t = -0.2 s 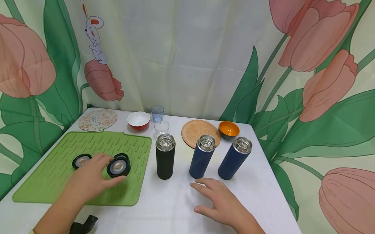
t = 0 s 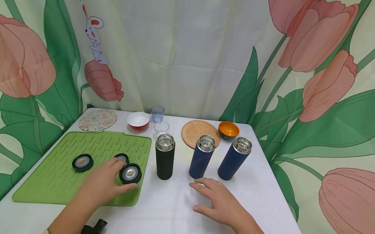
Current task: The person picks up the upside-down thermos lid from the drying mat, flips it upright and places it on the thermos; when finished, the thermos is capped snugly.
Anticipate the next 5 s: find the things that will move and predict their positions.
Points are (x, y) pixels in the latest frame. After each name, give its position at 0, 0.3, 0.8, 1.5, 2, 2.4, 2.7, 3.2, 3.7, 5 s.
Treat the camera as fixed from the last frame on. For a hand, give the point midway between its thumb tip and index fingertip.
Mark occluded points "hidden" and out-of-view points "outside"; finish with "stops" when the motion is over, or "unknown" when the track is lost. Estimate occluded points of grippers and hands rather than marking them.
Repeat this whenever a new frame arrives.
black thermos lid with steel top: (130, 174) (143, 181) (158, 188) (174, 194) (178, 187) (177, 188) (177, 190) (174, 187) stops
left hand: (132, 176) (146, 186) (161, 192) (176, 197) (174, 189) (175, 190) (177, 193) (176, 187) stops
right hand: (192, 197) (192, 195) (189, 191) (177, 196) (181, 189) (181, 189) (180, 192) (187, 183) (183, 183) (180, 182)

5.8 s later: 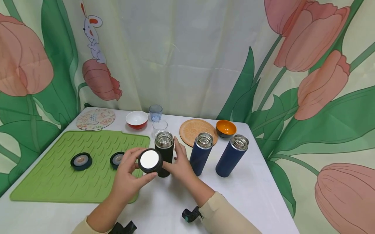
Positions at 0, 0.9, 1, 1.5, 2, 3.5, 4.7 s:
black thermos lid with steel top: (150, 161) (161, 134) (162, 134) (164, 136) stops
left hand: (154, 162) (165, 136) (166, 136) (167, 139) (166, 139) (166, 138) (168, 136)
right hand: (167, 149) (161, 155) (161, 155) (161, 155) stops

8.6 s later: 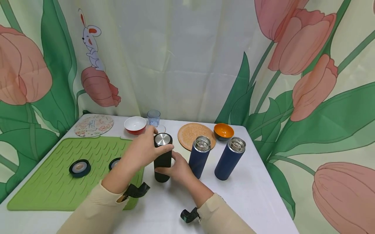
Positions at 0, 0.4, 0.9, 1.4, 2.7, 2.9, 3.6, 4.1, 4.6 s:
right hand: (161, 161) (161, 161) (161, 162) (161, 160) (160, 161) (160, 162) (162, 163) (160, 163) (166, 170)

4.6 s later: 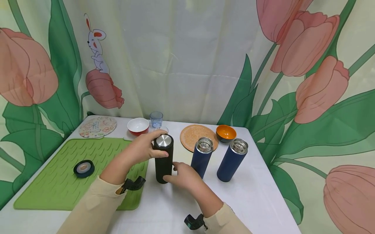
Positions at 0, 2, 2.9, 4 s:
navy blue thermos lid: (84, 168) (88, 166) (157, 189) (176, 193)
left hand: (169, 144) (88, 170) (157, 194) (177, 198)
right hand: (169, 171) (188, 197) (179, 193) (177, 195)

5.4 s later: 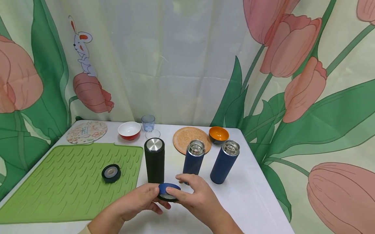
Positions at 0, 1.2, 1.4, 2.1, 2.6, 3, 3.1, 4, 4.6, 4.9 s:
navy blue thermos lid: (169, 192) (170, 190) (172, 190) (175, 190) (173, 191) (184, 186) (187, 179) (196, 145) stops
left hand: (171, 190) (173, 192) (174, 191) (179, 194) (178, 195) (188, 187) (191, 180) (199, 144) stops
right hand: (172, 195) (178, 183) (175, 187) (177, 192) (200, 162) (196, 162) (196, 162) (192, 162) stops

